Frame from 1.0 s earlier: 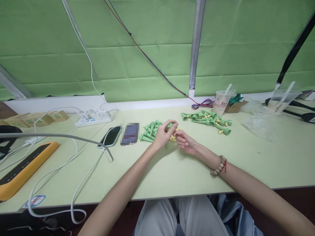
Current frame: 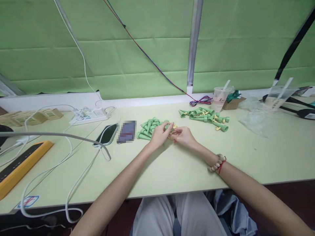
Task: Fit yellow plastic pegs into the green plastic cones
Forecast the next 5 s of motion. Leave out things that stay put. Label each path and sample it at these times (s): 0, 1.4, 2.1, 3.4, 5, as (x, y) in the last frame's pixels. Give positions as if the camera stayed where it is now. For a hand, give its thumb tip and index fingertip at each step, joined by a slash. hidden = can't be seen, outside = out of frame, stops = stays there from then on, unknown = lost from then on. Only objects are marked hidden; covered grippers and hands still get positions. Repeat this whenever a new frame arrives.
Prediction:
left hand: (173, 124)/(173, 128) (174, 125)/(172, 127) (171, 124)/(174, 132) (167, 119)/(172, 126) (170, 122)/(174, 127)
right hand: (168, 136)/(171, 138) (167, 135)/(166, 133) (168, 139)/(170, 142) (168, 132)/(167, 136) (167, 137)/(171, 135)

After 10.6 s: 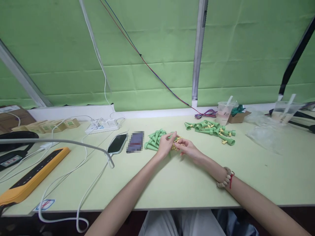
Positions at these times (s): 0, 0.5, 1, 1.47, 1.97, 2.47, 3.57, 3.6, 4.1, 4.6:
left hand: (177, 132)/(179, 138) (176, 130)/(179, 137) (178, 134)/(180, 138) (174, 132)/(179, 143) (172, 131)/(176, 145) (174, 130)/(178, 135) unknown
right hand: (174, 143)/(178, 146) (175, 141)/(176, 142) (176, 144)/(177, 140) (176, 145)/(179, 144) (178, 142)/(177, 139) (177, 138)/(176, 140) (176, 144)/(178, 144) (176, 143)/(177, 143) (176, 144)/(179, 143) (177, 139)/(176, 140)

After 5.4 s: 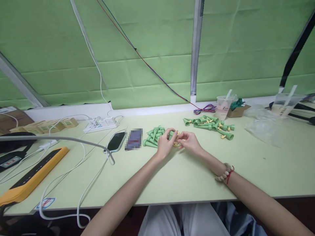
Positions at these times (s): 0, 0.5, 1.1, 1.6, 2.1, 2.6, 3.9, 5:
green plastic cone: (171, 135) (168, 133) (171, 133) (167, 134) (169, 134) (168, 133) (167, 133) (156, 143)
left hand: (176, 132)/(176, 133) (175, 128)/(174, 131) (171, 126)/(175, 130) (176, 129)/(177, 133) (177, 130)/(176, 134) (176, 129)/(175, 132) (174, 128)/(174, 133) (164, 124)/(163, 126)

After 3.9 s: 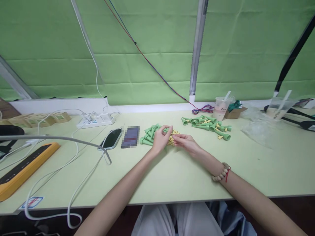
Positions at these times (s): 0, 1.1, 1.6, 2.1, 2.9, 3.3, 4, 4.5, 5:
green plastic cone: (165, 132) (154, 142) stops
green plastic cone: (223, 136) (223, 136) (223, 136) (228, 130) (192, 130) (191, 137) (177, 128) stops
left hand: (173, 127)/(172, 132) (163, 123)/(162, 124) (163, 131)/(160, 128) (180, 144)/(182, 143) (177, 139)/(177, 131) (179, 142)/(180, 140) (173, 136)/(171, 134) (173, 136)/(174, 135) (175, 136)/(175, 141)
right hand: (172, 137)/(172, 138) (174, 137)/(173, 135) (186, 132)/(187, 124) (221, 132)/(220, 129) (187, 131)/(187, 125) (182, 135)/(182, 131) (179, 129)/(179, 131) stops

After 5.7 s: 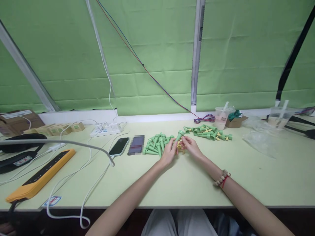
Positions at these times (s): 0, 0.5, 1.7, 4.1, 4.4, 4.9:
green plastic cone: (179, 136) (179, 136) (174, 139) hidden (173, 138) (175, 137)
right hand: (182, 137)/(180, 140) (182, 136)/(182, 142) (178, 142)/(180, 142) stops

